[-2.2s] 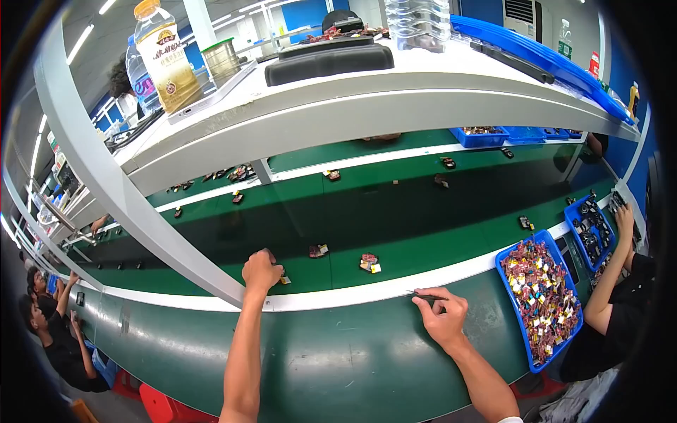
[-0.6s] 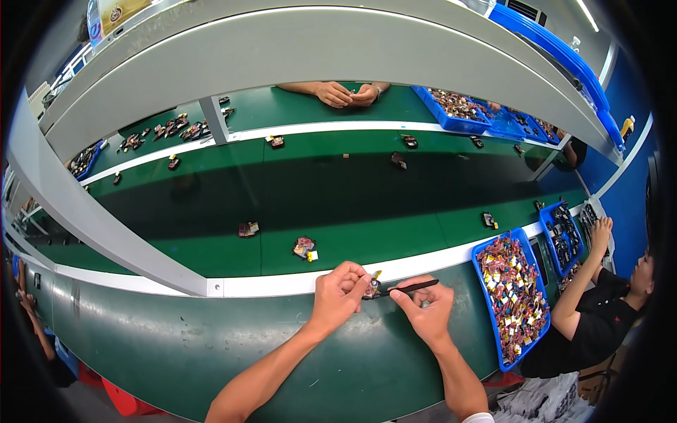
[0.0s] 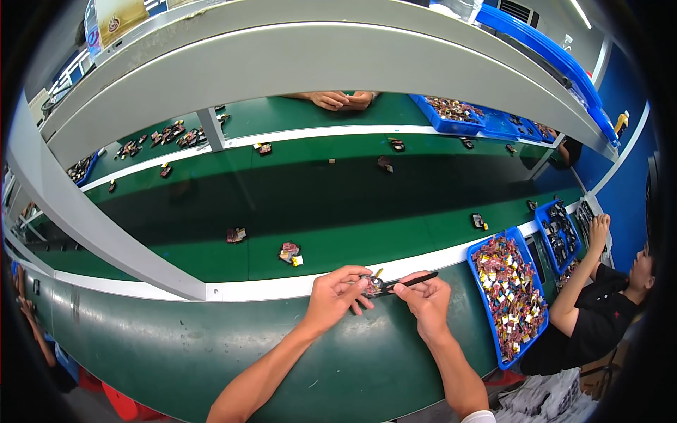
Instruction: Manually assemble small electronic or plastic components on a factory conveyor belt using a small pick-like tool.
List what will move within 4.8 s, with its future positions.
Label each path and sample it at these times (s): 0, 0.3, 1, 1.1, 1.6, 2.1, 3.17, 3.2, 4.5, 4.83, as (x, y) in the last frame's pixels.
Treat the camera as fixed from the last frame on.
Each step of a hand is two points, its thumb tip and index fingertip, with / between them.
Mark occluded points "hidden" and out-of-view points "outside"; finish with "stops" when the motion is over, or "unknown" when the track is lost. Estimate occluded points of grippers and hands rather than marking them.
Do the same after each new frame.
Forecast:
black tweezers: (408, 283) (407, 284) (403, 291) (403, 289) (399, 291) (392, 298) (392, 289) (391, 288) (396, 281) (389, 278)
small black housing with circuit board and battery: (372, 284) (375, 283) (375, 281) (375, 280) (373, 278) (371, 279) (378, 273) (378, 273) (305, 232) (305, 232)
small black housing with circuit board and battery: (290, 253) (290, 253) (290, 253) (290, 253) (290, 253) (290, 253) (290, 253) (290, 253) (225, 248) (257, 252)
left hand: (365, 281)/(370, 274) (363, 280)/(371, 272) (362, 279)/(370, 272) (363, 279)/(371, 272) (362, 277)/(369, 270) (361, 276)/(368, 270) (374, 265)/(373, 262) (374, 264)/(372, 261) (220, 240)/(222, 233) (248, 244)/(246, 240)
right hand: (397, 288)/(402, 280) (391, 288)/(397, 283) (387, 292)/(393, 289) (387, 291)/(393, 288) (385, 292)/(391, 290) (380, 295)/(385, 294) (384, 286)/(385, 287) (384, 285)/(386, 286) (386, 281)/(392, 276) (381, 278)/(388, 285)

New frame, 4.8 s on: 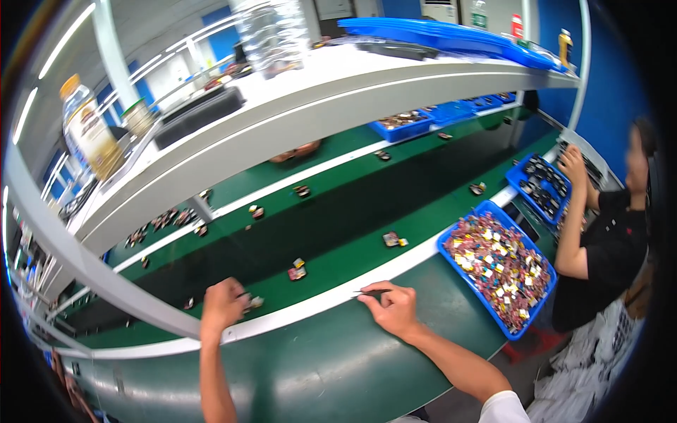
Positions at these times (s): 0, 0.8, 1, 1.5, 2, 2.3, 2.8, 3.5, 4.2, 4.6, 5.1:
black tweezers: (372, 293) (390, 289) (388, 291) (387, 290) (388, 289) (386, 289) (387, 295) (383, 300) (380, 294) (377, 299) (371, 305)
small black housing with circuit board and battery: (249, 302) (304, 293) (296, 292) (296, 295) (302, 293) (310, 290) (316, 289) (318, 289) (319, 288) stops
left hand: (244, 299)/(242, 297) (351, 295)/(351, 293) (349, 293)/(349, 292) (352, 294)/(351, 291) (355, 296)/(355, 286) (347, 293)/(353, 284) (344, 291)/(352, 287) (344, 289)/(352, 286) unknown
right hand: (364, 295)/(374, 299) (378, 296)/(382, 290) (375, 298)/(380, 292) (378, 297)/(381, 290) (379, 298)/(380, 291) (376, 295)/(379, 290) (372, 300)/(376, 296) (368, 301)/(372, 299) (369, 298)/(373, 294) (365, 299)/(369, 298) (364, 301)/(361, 302)

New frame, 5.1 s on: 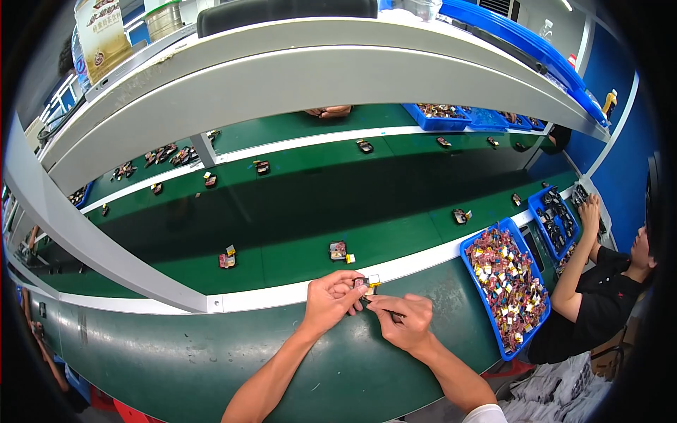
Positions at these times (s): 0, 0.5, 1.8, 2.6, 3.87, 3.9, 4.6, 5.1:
black tweezers: (387, 310) (383, 302) (378, 296) (404, 283) (394, 289) stops
small black housing with circuit board and battery: (365, 288) (362, 287) hidden (204, 256) stops
small black housing with circuit board and battery: (338, 252) (338, 252) (319, 268) (348, 296) (353, 293) stops
left hand: (363, 288)/(364, 279) (358, 282)/(359, 275) (293, 254)/(287, 249) (353, 280)/(351, 283) (363, 284)/(363, 281) stops
right hand: (378, 304)/(376, 305) (370, 299)/(371, 299) (368, 294)/(374, 287) (395, 285)/(400, 278) (382, 291)/(385, 287) stops

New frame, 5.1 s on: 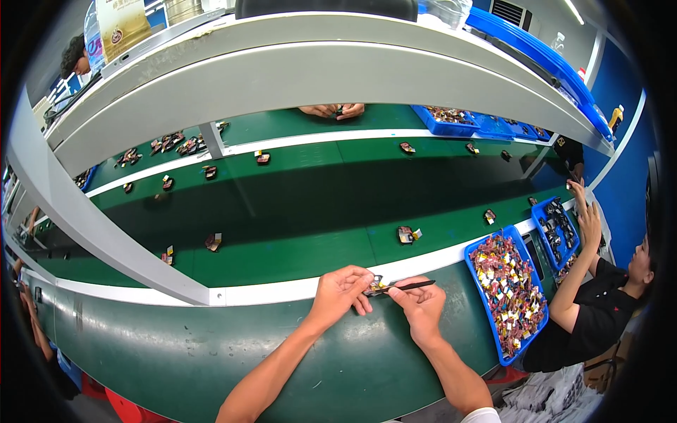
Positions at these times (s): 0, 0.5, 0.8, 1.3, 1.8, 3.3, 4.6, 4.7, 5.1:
black tweezers: (406, 287) (406, 291) (404, 290) (403, 291) (402, 290) (395, 297) (396, 271) (399, 270) (393, 270)
small black housing with circuit board and battery: (376, 286) (375, 285) (374, 284) (373, 283) (373, 282) (370, 284) (258, 225) (255, 226) (243, 230)
small black housing with circuit board and battery: (407, 235) (407, 235) (407, 235) (407, 235) (407, 235) (407, 235) (407, 235) (407, 235) (307, 237)
left hand: (370, 277)/(373, 278) (368, 276)/(373, 277) (368, 275)/(372, 277) (367, 275)/(370, 274) (367, 274)/(370, 274) (366, 274)/(369, 274) (246, 212)/(235, 210) (276, 208)/(267, 205) (312, 234)/(309, 229)
right hand: (392, 288)/(398, 283) (390, 292)/(395, 290) (388, 291)/(394, 289) (387, 292)/(392, 290) (386, 290)/(391, 288) (378, 294)/(382, 292) (385, 272)/(390, 267) (387, 272)/(392, 267) (382, 272)/(386, 267)

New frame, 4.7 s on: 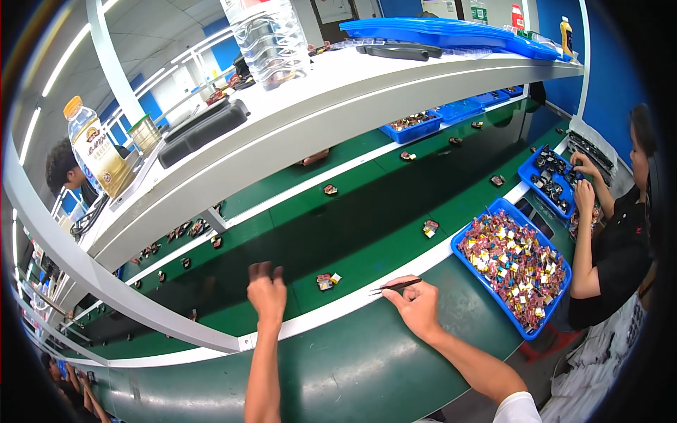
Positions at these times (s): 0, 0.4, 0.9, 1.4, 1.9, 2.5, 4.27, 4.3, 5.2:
black tweezers: (398, 286) (393, 287) (386, 298) (393, 296) (395, 294) (394, 294) (384, 310) (384, 310) (381, 317)
small black housing with circuit board and battery: (326, 281) (319, 284) (340, 296) (347, 302) stops
left hand: (277, 267)/(270, 266) (317, 280)/(314, 276) (342, 294)/(341, 295) (359, 300)/(359, 297) (362, 300)/(361, 297) (355, 299)/(361, 295) (354, 299)/(359, 295) (354, 299)/(359, 295) (357, 300)/(357, 300)
right hand: (387, 291)/(390, 285) (382, 292)/(386, 287) (375, 306)/(378, 301) (380, 303)/(385, 297) (382, 302)/(386, 295) (382, 302)/(385, 295) (373, 312)/(376, 310) (373, 312)/(376, 310) (373, 315)/(370, 317)

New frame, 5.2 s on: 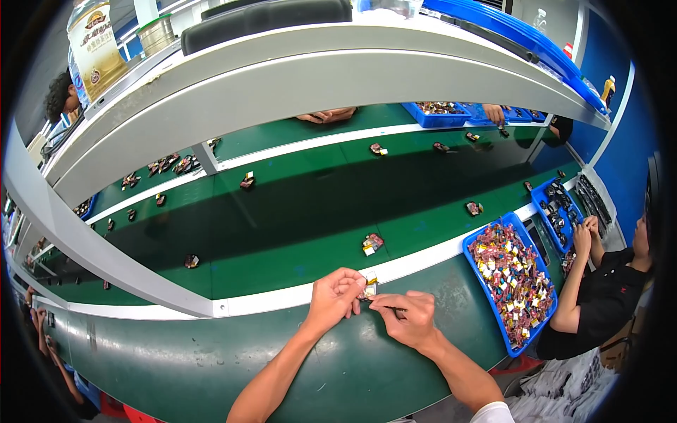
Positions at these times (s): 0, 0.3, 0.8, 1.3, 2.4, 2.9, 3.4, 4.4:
black tweezers: (389, 307) (390, 307) (384, 303) (395, 291) (410, 275) (397, 291) stops
small black housing with circuit board and battery: (367, 289) (368, 287) (365, 287) (286, 227) (250, 250) stops
small black housing with circuit board and battery: (371, 243) (371, 243) (371, 243) (371, 243) (356, 294) (352, 296) stops
left hand: (364, 283)/(363, 283) (366, 288)/(364, 281) (358, 283)/(358, 278) (298, 229)/(293, 221) (343, 277)/(343, 274) (355, 287)/(357, 283) (358, 288)/(360, 285) (356, 288)/(363, 286)
right hand: (380, 303)/(378, 304) (381, 303)/(379, 304) (373, 301)/(374, 301) (383, 289)/(389, 284) (400, 279)/(404, 271) (382, 296)/(388, 290) stops

